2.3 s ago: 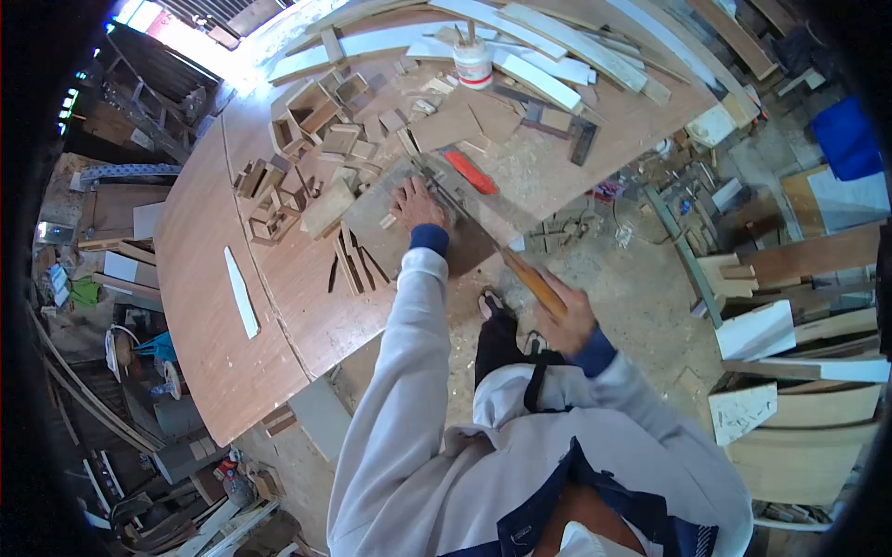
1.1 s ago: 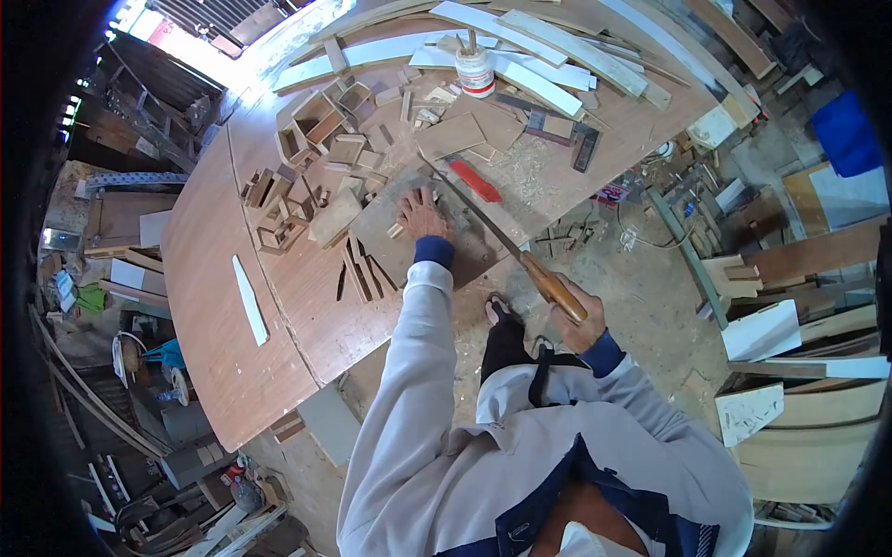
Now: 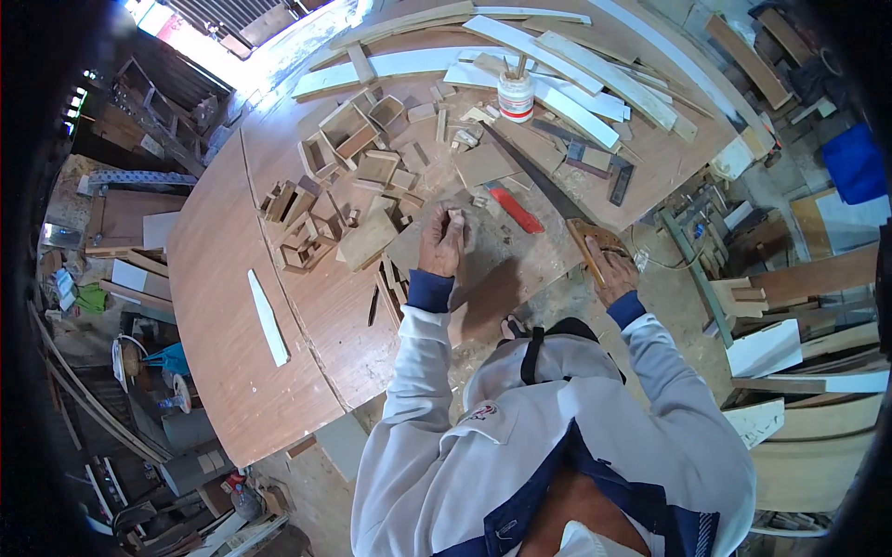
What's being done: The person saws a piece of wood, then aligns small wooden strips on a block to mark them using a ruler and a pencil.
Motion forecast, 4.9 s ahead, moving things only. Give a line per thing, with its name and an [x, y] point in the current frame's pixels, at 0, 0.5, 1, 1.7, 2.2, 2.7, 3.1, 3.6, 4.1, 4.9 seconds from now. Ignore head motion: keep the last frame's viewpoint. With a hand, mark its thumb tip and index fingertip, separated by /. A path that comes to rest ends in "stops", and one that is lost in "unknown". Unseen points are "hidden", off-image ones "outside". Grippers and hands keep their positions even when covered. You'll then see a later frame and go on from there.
hand saw with wooden handle: [560, 203] [555, 189] stops
small wood offcuts: [454, 214] [457, 218] [460, 183] [464, 141] stops
single short wooden strip: [396, 291] [396, 291] [396, 291] [396, 291] [396, 291] [396, 291] [385, 290] [382, 290] [437, 248] [446, 244]
left hand: [461, 215]/[466, 209] [460, 224]/[448, 217] [474, 220]/[459, 209] [490, 180]/[474, 136] [469, 179]/[453, 151] [351, 269]/[340, 265] [392, 309]/[376, 309] [386, 301]/[368, 291] [447, 263]/[437, 243] [454, 252]/[451, 238]
right hand: [597, 272]/[592, 236] [595, 252]/[584, 218] [604, 246]/[593, 210] [597, 250]/[591, 211] [589, 247]/[587, 211] [577, 240]/[579, 215] [478, 237]/[482, 233] [454, 256]/[449, 243] [460, 262]/[454, 248] [468, 259]/[464, 245]

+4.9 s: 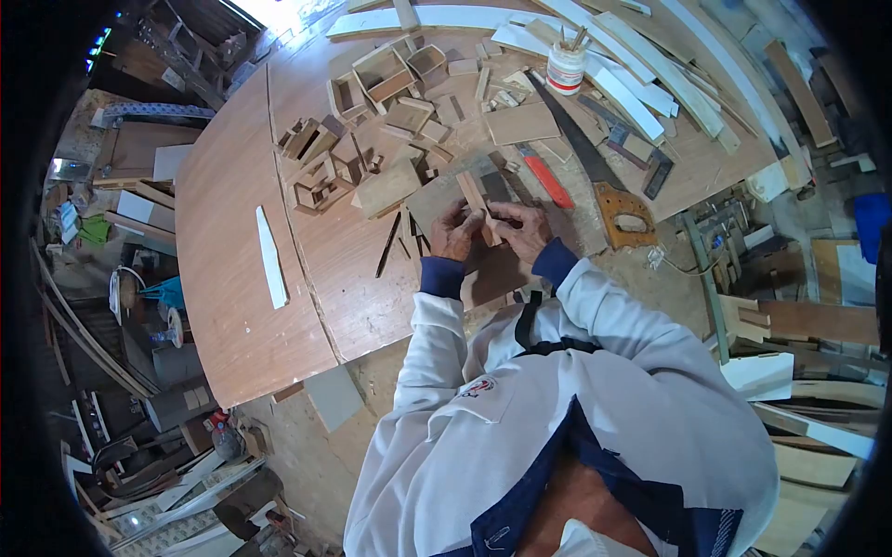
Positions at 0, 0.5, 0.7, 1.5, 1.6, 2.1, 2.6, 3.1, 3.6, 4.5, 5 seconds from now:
short wooden strips: [479, 207] [481, 206] [480, 205] [471, 191] [474, 185] [475, 198] [477, 202] [476, 208] [465, 208] [483, 189] [561, 168]
left hand: [480, 214]/[478, 199] [482, 213]/[481, 203] [481, 211]/[482, 204] [482, 198]/[476, 204] [481, 212]/[473, 196] [471, 216]/[472, 197] [475, 216]/[476, 199] [455, 234]/[424, 212] [455, 237]/[413, 216] [459, 198]/[444, 182] [568, 156]/[563, 152]
right hand: [494, 223]/[492, 209] [495, 222]/[492, 208] [496, 222]/[493, 208] [490, 225]/[486, 208] [491, 216]/[491, 196] [498, 208]/[483, 187] [492, 210]/[481, 196] [504, 210]/[501, 174] [501, 202]/[500, 189] [525, 194]/[522, 190] [645, 169]/[645, 167]

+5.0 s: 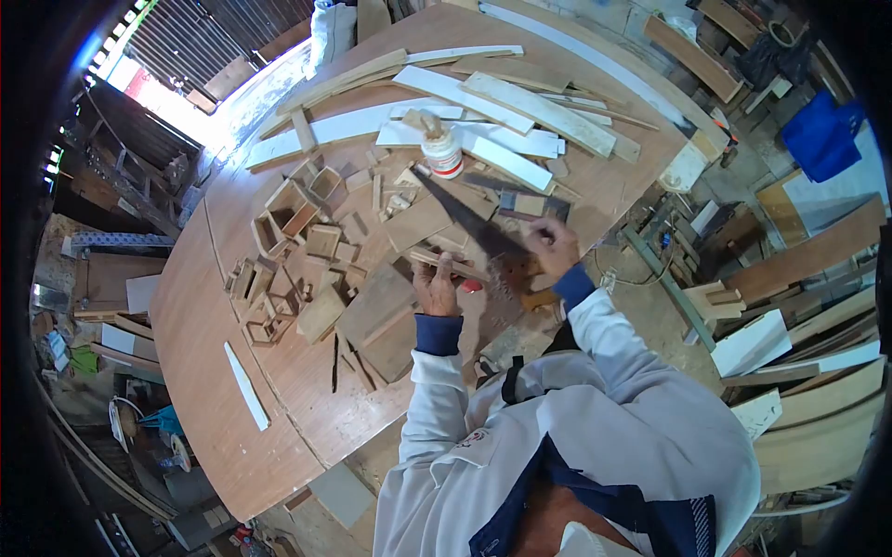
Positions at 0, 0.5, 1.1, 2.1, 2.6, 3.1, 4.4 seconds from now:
short wooden strips: [446, 265] [572, 184] [562, 156] [554, 162] [551, 164] [553, 163] [556, 170]
wide pale plank: [542, 111] [551, 110] [535, 106] [516, 127] stops
short pale plank: [602, 136] [602, 136] [602, 136] [573, 131] [583, 139] stops
long reddish-brown plank: hidden [573, 78] [573, 78] [573, 78] [565, 77] [567, 70] [536, 118]
left hand: [445, 254]/[443, 249] [572, 173]/[570, 173] [574, 147]/[572, 157] [562, 152]/[556, 153] [560, 155]/[556, 158] [562, 154]/[557, 158] [567, 164]/[562, 166]
right hand: [528, 233]/[529, 229] [605, 149]/[614, 127] [589, 139]/[591, 120] [593, 150]/[591, 131] [610, 107]/[610, 91] [613, 91]/[612, 78] [590, 89]/[589, 88]

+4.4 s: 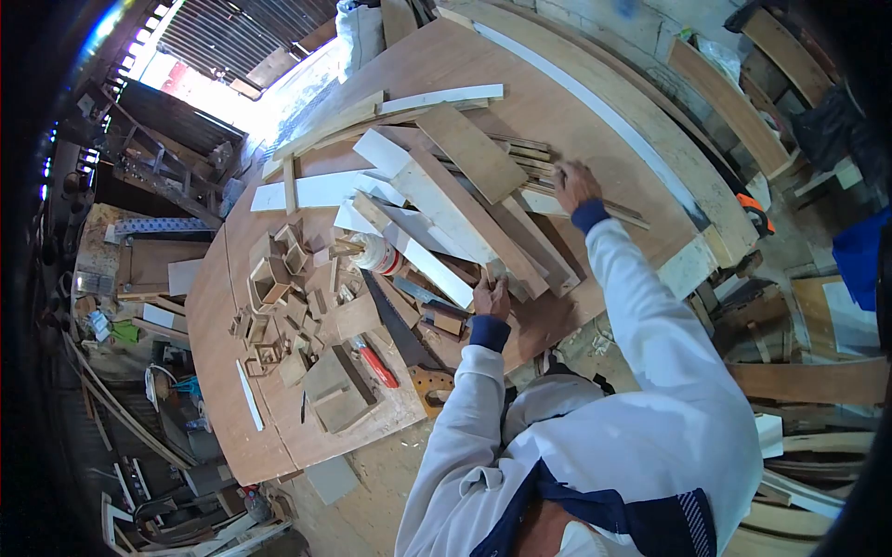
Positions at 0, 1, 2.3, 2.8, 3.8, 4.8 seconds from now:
short wooden strips: [489, 281] [489, 278] [457, 312] [373, 385] [326, 400] [304, 387]
long thin wooden strips: [530, 164] [521, 150] [441, 273] [366, 366] [331, 391] [329, 378]
left hand: [503, 276]/[502, 272] [506, 279]/[502, 273] [448, 298]/[465, 279] [373, 370]/[378, 362] [332, 401]/[327, 395] [309, 391]/[302, 380]
right hand: [554, 171]/[558, 166] [540, 150]/[544, 139] [534, 334]/[527, 328] [435, 416]/[429, 402] [386, 429]/[386, 420] [387, 415]/[388, 405]

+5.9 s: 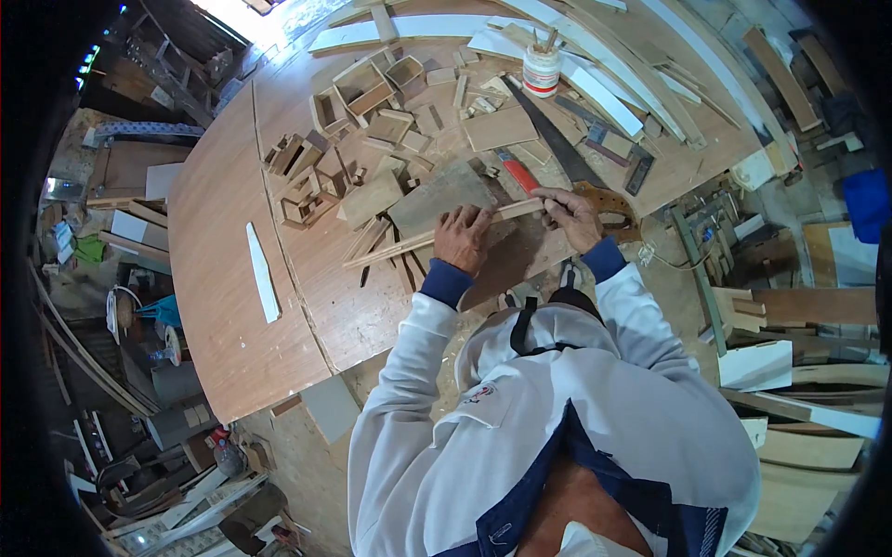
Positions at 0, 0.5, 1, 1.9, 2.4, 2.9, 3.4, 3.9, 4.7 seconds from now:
metal try square ruler: [608, 128] [608, 128] [608, 128] [608, 128] [608, 128] [605, 126] [616, 134] [654, 120] [478, 175]
long thin wooden strips: [443, 234] [427, 242] [427, 240] [422, 244] [424, 236] [425, 234] [424, 235] [427, 236] [419, 241]
left hand: [487, 229]/[492, 209] [467, 226]/[469, 211] [475, 213]/[470, 202] [470, 215]/[468, 203] [478, 211]/[475, 198] [478, 208]/[474, 195] [476, 209]/[473, 196] [476, 208]/[473, 196] [490, 214]/[469, 191]
right hand: [546, 205]/[534, 200] [512, 200]/[510, 194] [530, 184]/[538, 184] [491, 188]/[492, 183] [552, 162]/[558, 163] [635, 160]/[654, 139] [644, 153]/[644, 152] [680, 154]/[682, 148] [507, 194]/[510, 196]

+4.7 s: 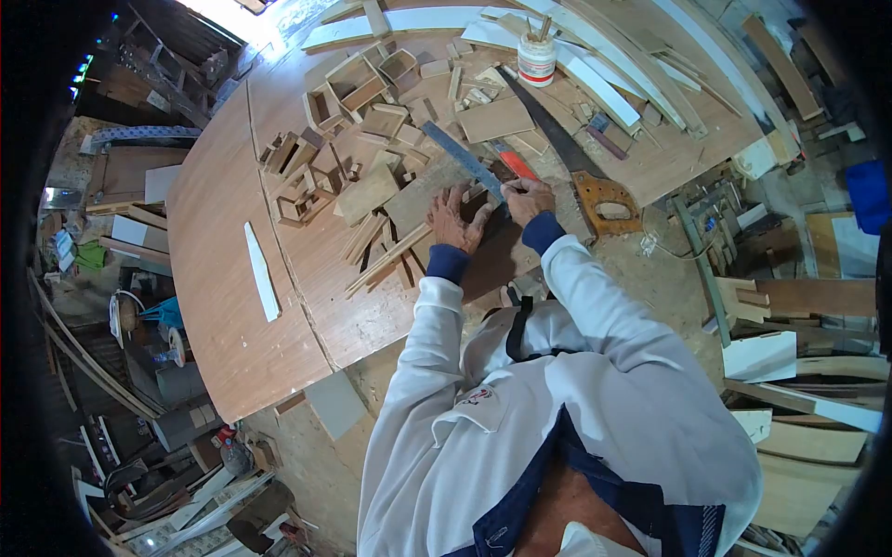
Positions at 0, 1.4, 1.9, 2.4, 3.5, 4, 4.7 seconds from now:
metal try square ruler: [474, 167] [464, 157] [460, 156] [455, 157] [448, 151] [444, 150] [455, 149]
long thin wooden strips: [415, 235] [418, 233] [408, 242] stops
dark pencil: [418, 265] [418, 265] [418, 265] [418, 265] [418, 265] [418, 265] [385, 257]
left hand: [487, 207]/[465, 183] [488, 206]/[478, 176] [491, 208]/[477, 178] [487, 205]/[473, 177] [496, 208]/[481, 179] [496, 222]/[486, 197] [496, 203]/[481, 181]
right hand: [503, 186]/[507, 188] [496, 188]/[497, 190] [497, 190]/[498, 189] [400, 204]/[406, 203] [381, 234]/[380, 231] [384, 236]/[387, 231] [386, 245]/[385, 251]

